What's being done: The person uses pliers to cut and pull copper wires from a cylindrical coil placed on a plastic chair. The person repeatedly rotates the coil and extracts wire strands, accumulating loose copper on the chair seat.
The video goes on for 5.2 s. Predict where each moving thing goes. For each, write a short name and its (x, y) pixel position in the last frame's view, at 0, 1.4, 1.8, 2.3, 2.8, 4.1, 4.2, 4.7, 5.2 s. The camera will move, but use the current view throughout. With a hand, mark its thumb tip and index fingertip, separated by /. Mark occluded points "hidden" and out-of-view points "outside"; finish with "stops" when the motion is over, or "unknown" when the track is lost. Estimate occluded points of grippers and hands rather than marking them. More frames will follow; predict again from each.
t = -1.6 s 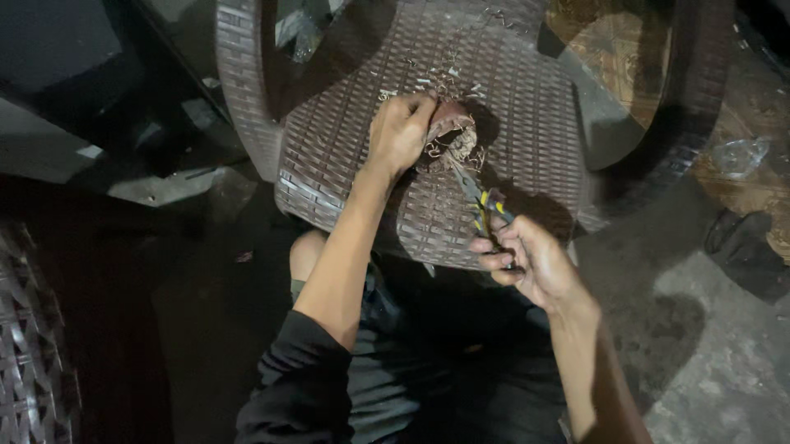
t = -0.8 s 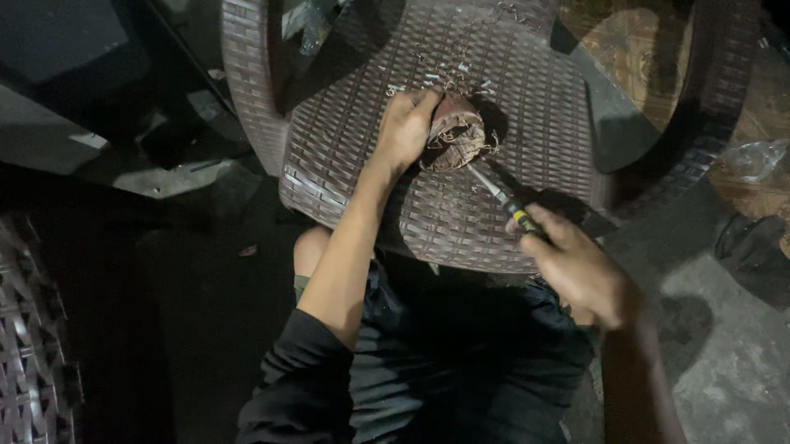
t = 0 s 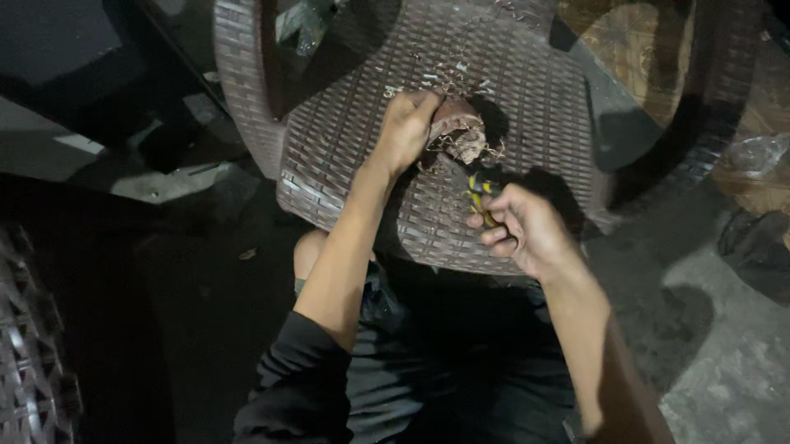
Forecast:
yellow and black pliers: (478, 187) (477, 168) (468, 162) (487, 180) (481, 186) (475, 185) (474, 182) (465, 162) (471, 181)
left hand: (438, 94)/(441, 119) (435, 97)/(439, 126) (437, 95)/(442, 122) (441, 97)/(450, 115) (438, 93)/(448, 116) (421, 95)/(423, 99) (424, 90)/(424, 90) (441, 85)/(434, 109) (438, 81)/(434, 108)
right hand: (497, 200)/(485, 209) (491, 175)/(475, 184) (487, 168)/(476, 176) (488, 191)/(470, 204) (481, 198)/(495, 174) (479, 184)/(473, 195) (473, 186)/(467, 196) (464, 182)/(472, 185) (467, 192)/(488, 169)

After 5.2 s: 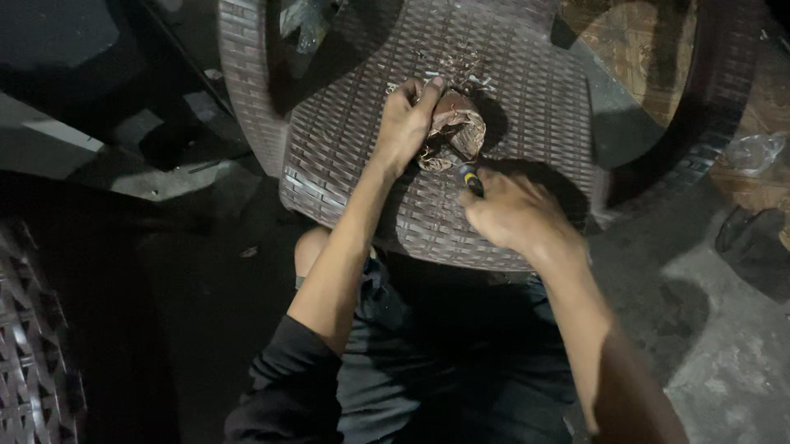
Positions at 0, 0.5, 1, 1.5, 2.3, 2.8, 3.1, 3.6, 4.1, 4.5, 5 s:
yellow and black pliers: (470, 180) (459, 180) (452, 167) (469, 175) (481, 182) (450, 188) (467, 185) (471, 197) (477, 196) (467, 199) (479, 191)
left hand: (438, 80)/(433, 107) (437, 80)/(431, 105) (436, 81)/(433, 102) (437, 86)/(433, 104) (439, 93)/(434, 111) (441, 93)/(437, 109) (443, 95)/(441, 108) (441, 95)/(438, 108) (427, 90)/(433, 103) stops
right hand: (466, 191)/(487, 168) (451, 200)/(476, 195) (445, 179)/(470, 182) (496, 178)/(490, 194) (483, 198)/(475, 202) (441, 209)/(465, 203) (489, 199)/(487, 214) (483, 211)/(475, 226) (486, 212)/(475, 227) (468, 223)/(487, 193) (504, 205)/(494, 215)

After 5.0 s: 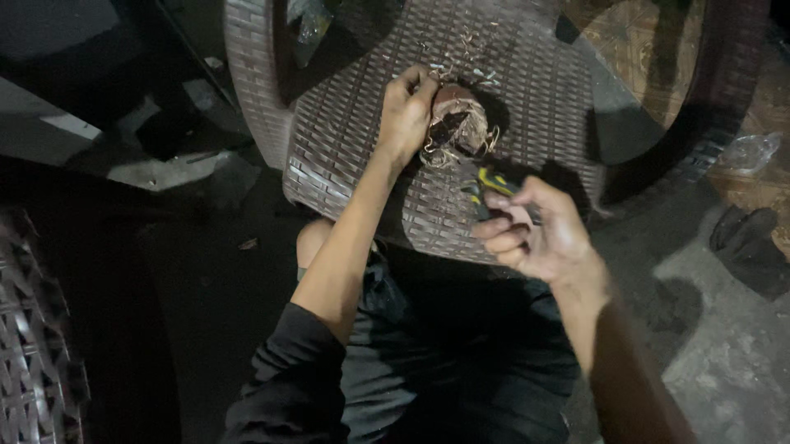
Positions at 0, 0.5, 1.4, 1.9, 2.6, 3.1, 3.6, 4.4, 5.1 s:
cylindrical copper-wound coil: (458, 123) (465, 128) (450, 130) (450, 129) (449, 130) (457, 144) (460, 134) (466, 128) (466, 124)
yellow and black pliers: (486, 185) (488, 197) (480, 219) (477, 208) (468, 202) (469, 209) (482, 195) (493, 184) (491, 166)
left hand: (432, 80)/(436, 95) (439, 82)/(446, 94) (418, 79)/(428, 102) (417, 81)/(430, 103) (421, 78)/(420, 88) (487, 105)/(457, 105) (479, 102)/(457, 114) (488, 119)/(471, 112) (489, 116)/(470, 107)
right hand: (511, 200)/(501, 210) (524, 222)/(509, 227) (482, 245)/(499, 211) (483, 230)/(498, 198) (474, 230)/(486, 187) (468, 245)/(483, 201) (485, 228)/(500, 184) (497, 170)/(493, 201) (510, 153)/(488, 183)

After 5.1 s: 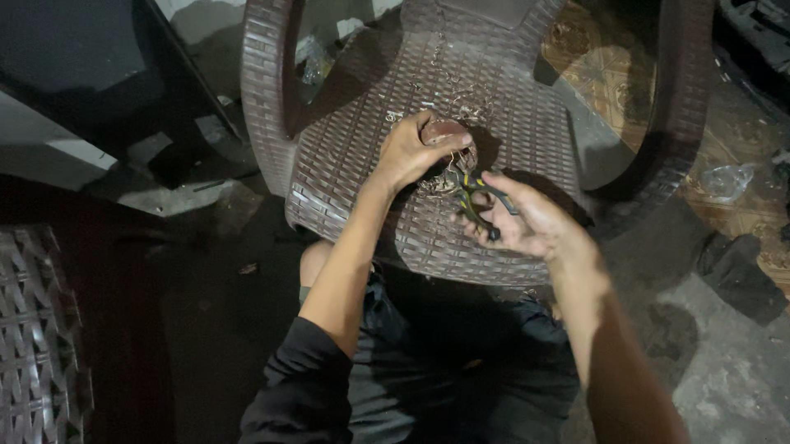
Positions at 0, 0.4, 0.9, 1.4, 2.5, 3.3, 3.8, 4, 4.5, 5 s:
yellow and black pliers: (470, 189) (483, 199) (468, 199) (476, 186) (471, 199) (467, 191) (472, 182) (473, 186) (465, 195) (458, 194)
right hand: (487, 177)/(468, 204) (487, 210)/(499, 213) (460, 213)/(483, 210) (493, 179)/(480, 199) (464, 226)/(482, 211) (467, 176)/(464, 203) (494, 177)/(482, 189) (494, 181)/(475, 187) (472, 184)/(455, 200) (454, 206)/(474, 198)

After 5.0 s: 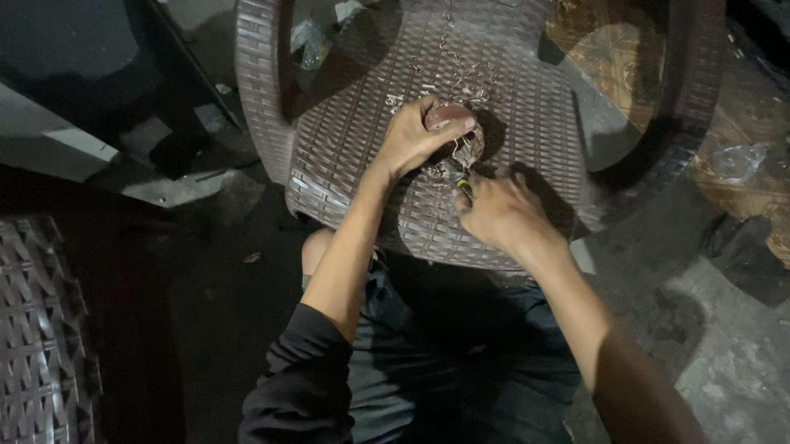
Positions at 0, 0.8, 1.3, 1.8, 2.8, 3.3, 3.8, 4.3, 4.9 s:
yellow and black pliers: (463, 183) (478, 192) (476, 193) (459, 198) (490, 209) (472, 200) (479, 200) (481, 201) (476, 206)
right hand: (459, 194)/(480, 186) (501, 182)/(505, 214) (472, 200)/(478, 208) (452, 208)/(468, 221) (499, 202)/(476, 226) (470, 211)/(489, 200) (498, 198)/(498, 227) (507, 196)/(491, 212) (480, 220)/(490, 217)

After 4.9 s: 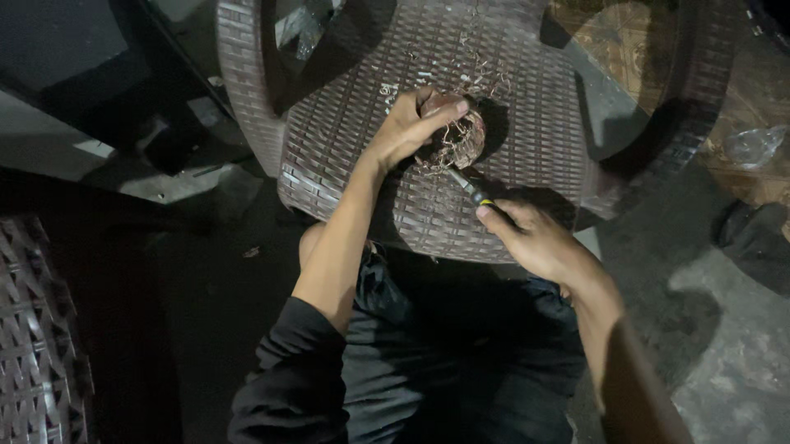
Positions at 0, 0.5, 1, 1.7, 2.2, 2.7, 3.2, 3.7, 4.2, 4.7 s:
cylindrical copper-wound coil: (452, 130) (457, 137) (455, 132) (478, 133) (489, 134) (471, 142) (474, 152) (468, 152) (482, 150) (482, 144)
yellow and black pliers: (479, 197) (518, 196) (522, 136) (532, 139) (540, 133) (527, 133) (531, 136) (522, 136) stops
loose copper wire scraps: (479, 75) (479, 75) (479, 75) (445, 75) (457, 75) (408, 81) (386, 84) (414, 89) stops
left hand: (463, 110)/(454, 113) (468, 124)/(460, 118) (446, 108)/(448, 110) (418, 97)/(396, 74) (456, 178)/(467, 122) (415, 144)/(412, 128) (404, 136)/(393, 108) (444, 151)/(431, 110) (487, 180)/(479, 167) (495, 161)/(488, 146)
right hand: (483, 212)/(494, 209) (500, 221)/(511, 232) (478, 164)/(497, 155) (498, 157)/(502, 133) (508, 157)/(502, 134) (496, 163)/(496, 136) (497, 164)/(501, 137) (491, 166)/(494, 143) stops

